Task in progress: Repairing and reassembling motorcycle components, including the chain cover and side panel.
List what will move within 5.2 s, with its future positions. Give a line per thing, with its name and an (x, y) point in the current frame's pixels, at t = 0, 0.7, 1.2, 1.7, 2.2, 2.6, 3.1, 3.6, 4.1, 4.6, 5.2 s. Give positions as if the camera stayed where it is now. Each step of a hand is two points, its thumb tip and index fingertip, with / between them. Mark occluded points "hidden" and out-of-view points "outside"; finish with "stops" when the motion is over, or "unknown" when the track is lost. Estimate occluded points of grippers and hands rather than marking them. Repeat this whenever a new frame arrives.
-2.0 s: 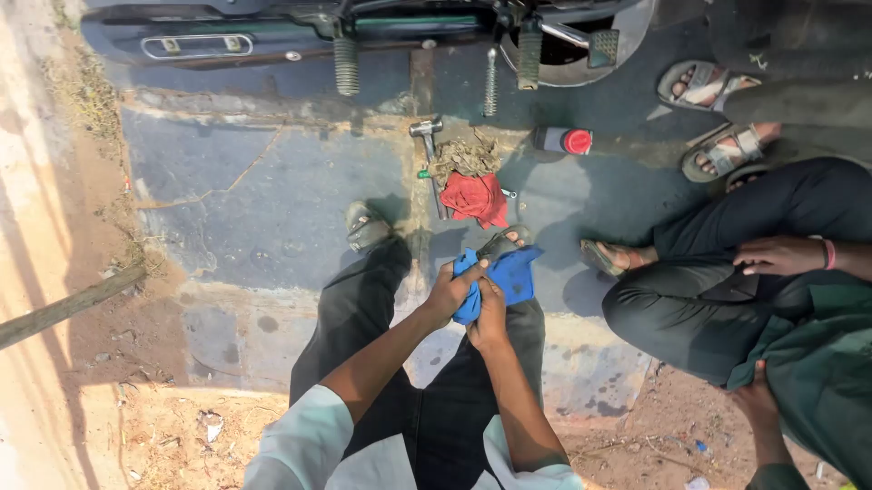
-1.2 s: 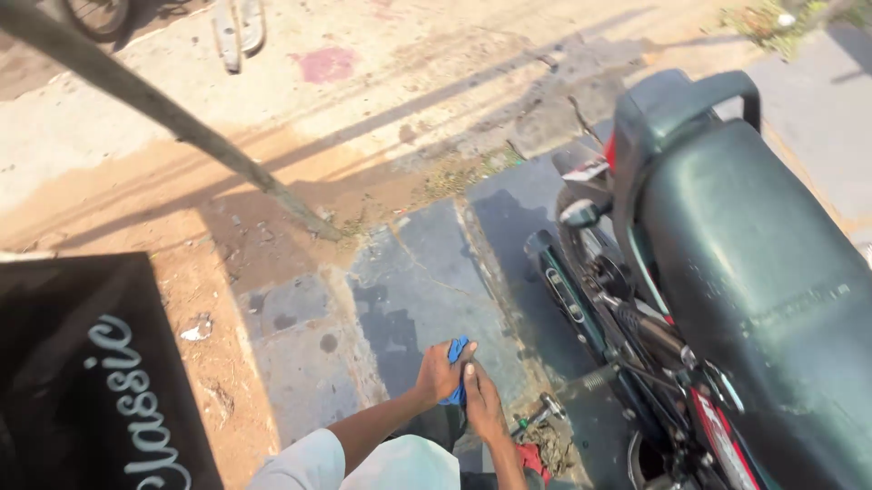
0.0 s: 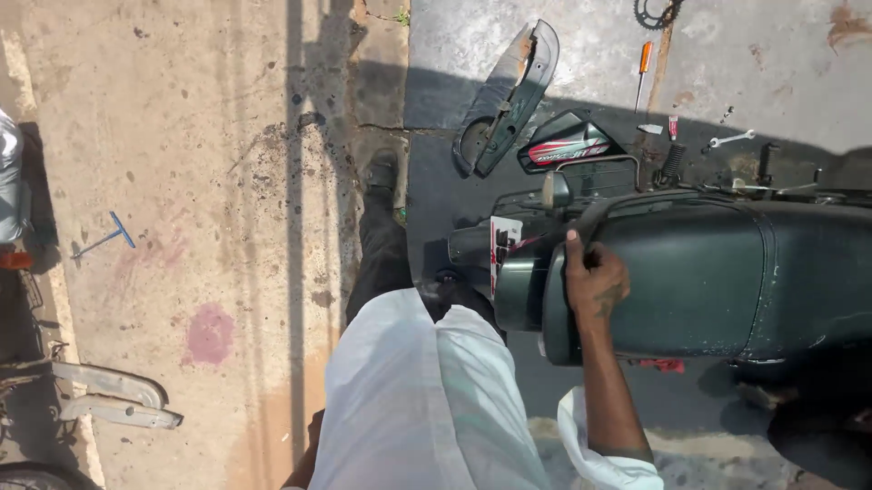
blue cloth: (328, 263) (232, 192) (356, 181) (429, 138) (490, 131) (628, 197) (629, 131) (606, 142) stops
orange-handled screwdriver: (643, 71) (643, 71) (643, 71) (643, 71) (643, 71) (632, 145) (621, 219) (742, 129) outside outside outside
left hand: (337, 401)/(329, 407) (218, 173)/(216, 189) (335, 174)/(338, 181) (410, 135)/(409, 138) (473, 132)/(464, 134) (575, 211)/(563, 185) (566, 219)/(607, 203) (635, 184)/(626, 199) (847, 101)/(812, 98) (759, 144)/(752, 125) (746, 149)/(732, 133)
right hand: (570, 233)/(582, 267) (662, 258)/(678, 278) (826, 281)/(839, 306) (592, 289)/(595, 296) (622, 274)/(618, 275) (601, 210)/(596, 218) (568, 239)/(578, 258) (636, 195)/(639, 194) (740, 195)/(779, 186) (755, 200)/(780, 186) (767, 186)/(792, 168)

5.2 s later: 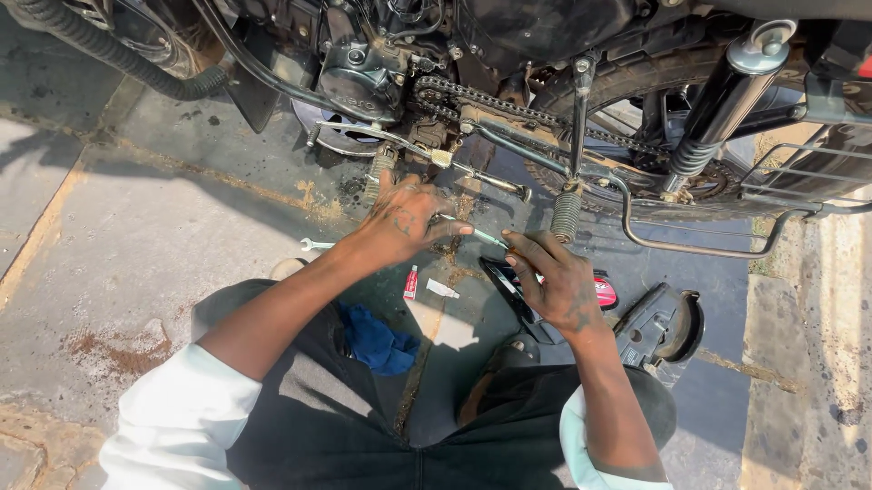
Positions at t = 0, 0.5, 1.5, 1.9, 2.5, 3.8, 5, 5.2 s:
orange-handled screwdriver: (504, 246) (502, 248) (529, 198) (523, 189) (527, 183) (542, 169) (515, 178) (512, 172)
left hand: (467, 235)/(447, 217) (467, 237)/(447, 221) (544, 140)/(544, 108) (535, 121)/(535, 108) (535, 105)/(528, 88) (542, 159)/(544, 171) (529, 168)/(527, 178) (530, 177)/(517, 173)
right hand: (510, 257)/(507, 234) (503, 266)/(499, 233) (513, 227)/(516, 206) (496, 222)/(532, 191) (499, 224)/(534, 188) (521, 205)/(533, 196) (505, 214)/(513, 211) (508, 216)/(520, 203)

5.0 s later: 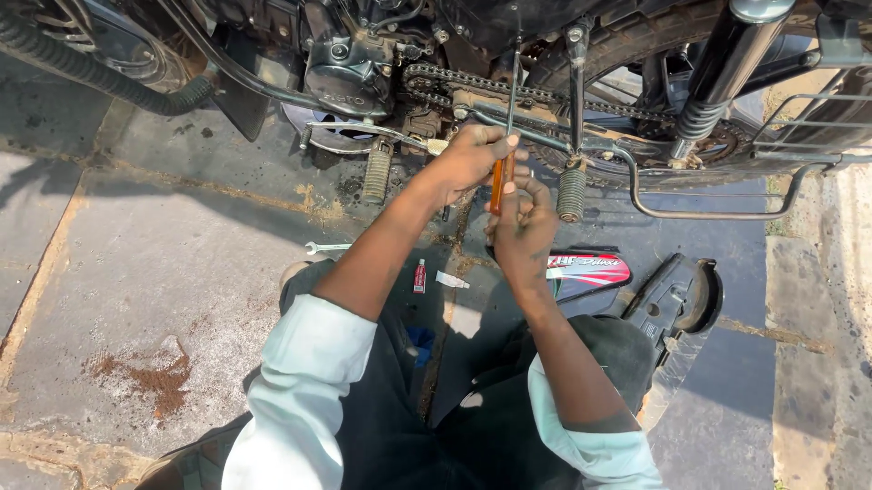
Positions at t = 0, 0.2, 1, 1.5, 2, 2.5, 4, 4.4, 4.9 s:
left hand: (522, 137)/(521, 148) (524, 146)/(511, 143) (521, 144)/(509, 135) (521, 136)/(518, 141) (525, 144)/(511, 126) (521, 147)/(515, 151) stops
right hand: (501, 188)/(510, 184) (504, 189)/(516, 175) (478, 203)/(517, 171) (503, 198)/(506, 183) (523, 193)/(499, 186) (511, 193)/(511, 184) (524, 188)/(497, 185) (505, 182)/(488, 180) (492, 169)/(498, 166)

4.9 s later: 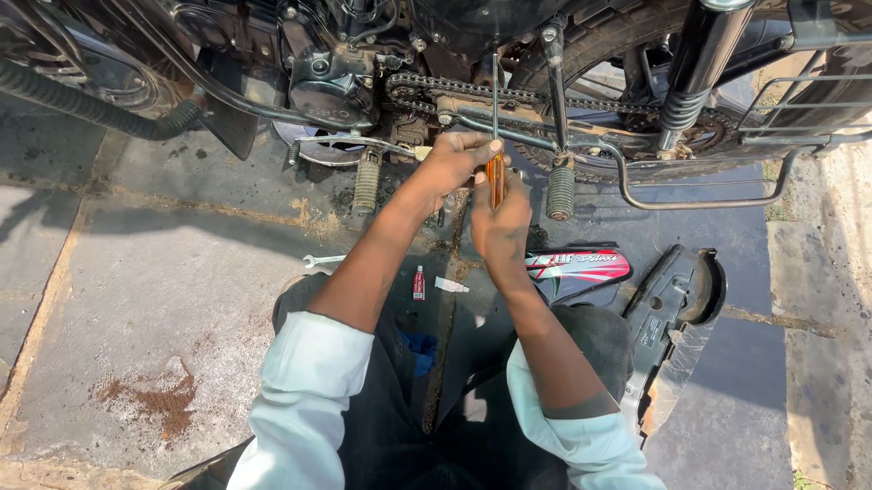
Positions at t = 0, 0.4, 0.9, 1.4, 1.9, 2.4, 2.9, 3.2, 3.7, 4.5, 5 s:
orange-handled screwdriver: (495, 144) (495, 144) (497, 142) (487, 138) (504, 139) (464, 147) (459, 145) (462, 143) (464, 144) (443, 141) (439, 134)
left hand: (500, 145)/(504, 150) (498, 136)/(507, 148) (495, 131)/(503, 147) (497, 131)/(496, 155) (503, 136)/(518, 145) (465, 81)/(462, 61) (455, 71)/(444, 47) (460, 65)/(453, 44) (458, 70)/(450, 43) (459, 144)/(444, 144) (456, 136)/(442, 134)
right hand: (480, 174)/(487, 170) (492, 157)/(476, 174) (488, 158)/(477, 165) (498, 155)/(469, 170) (503, 154)/(484, 168) (469, 174)/(453, 167) (443, 181)/(467, 151) (446, 179)/(471, 148) (449, 180)/(477, 148) (460, 179)/(434, 184) (467, 174)/(433, 173)

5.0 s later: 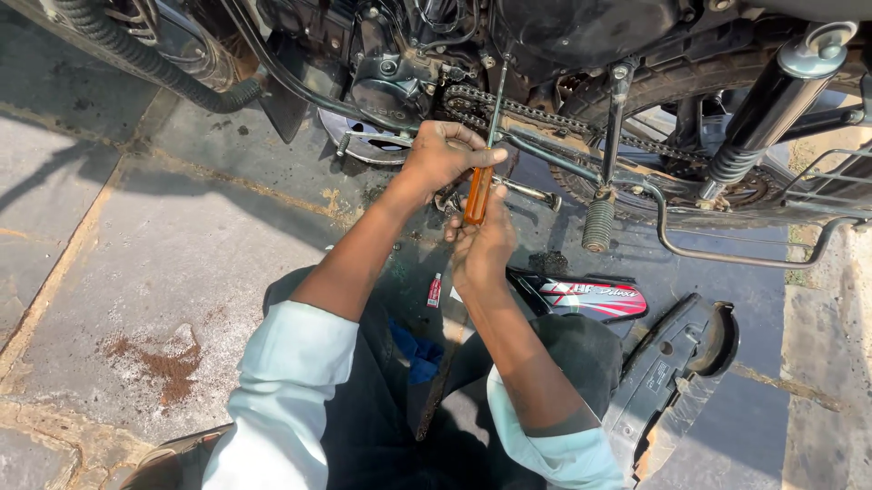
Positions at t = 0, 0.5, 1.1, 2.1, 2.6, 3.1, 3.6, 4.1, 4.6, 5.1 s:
left hand: (504, 157)/(489, 153) (504, 159)/(498, 162) (506, 161)/(501, 161) (515, 166)/(510, 165) (506, 159)/(508, 151) (509, 161)/(510, 158) (514, 152)/(513, 167) (500, 147)/(505, 156) (498, 145)/(509, 149) (500, 147)/(501, 160)
right hand: (508, 194)/(474, 189) (496, 197)/(478, 195) (497, 197)/(487, 197) (508, 196)/(475, 194) (507, 199)/(484, 196) (479, 193)/(479, 188) (489, 176)/(495, 178) (471, 182)/(496, 174) (487, 167)/(487, 181) (483, 171)/(477, 187)

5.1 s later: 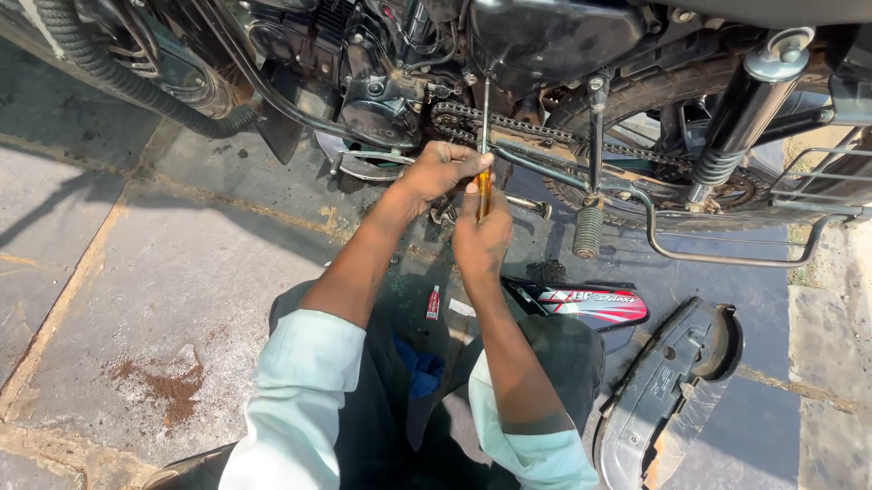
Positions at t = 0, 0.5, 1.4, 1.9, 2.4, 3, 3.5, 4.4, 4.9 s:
orange-handled screwdriver: (484, 163) (486, 170) (659, 185) (650, 167) (654, 163) (684, 178) (689, 169) (684, 172) (696, 162)
left hand: (489, 158)/(491, 170) (486, 163)/(496, 174) (678, 89)/(658, 49) (655, 74)/(638, 46) (667, 107)/(659, 82) (674, 170)/(665, 167) (697, 188)/(700, 166) (688, 207)/(684, 175) (688, 214)/(690, 163)
right hand: (474, 182)/(468, 197) (480, 179)/(474, 192) (642, 227)/(683, 200) (637, 215)/(671, 179) (645, 208)/(675, 177) (662, 243)/(715, 229) (661, 241)/(696, 225) (671, 244)/(727, 231) (679, 238)/(698, 231)

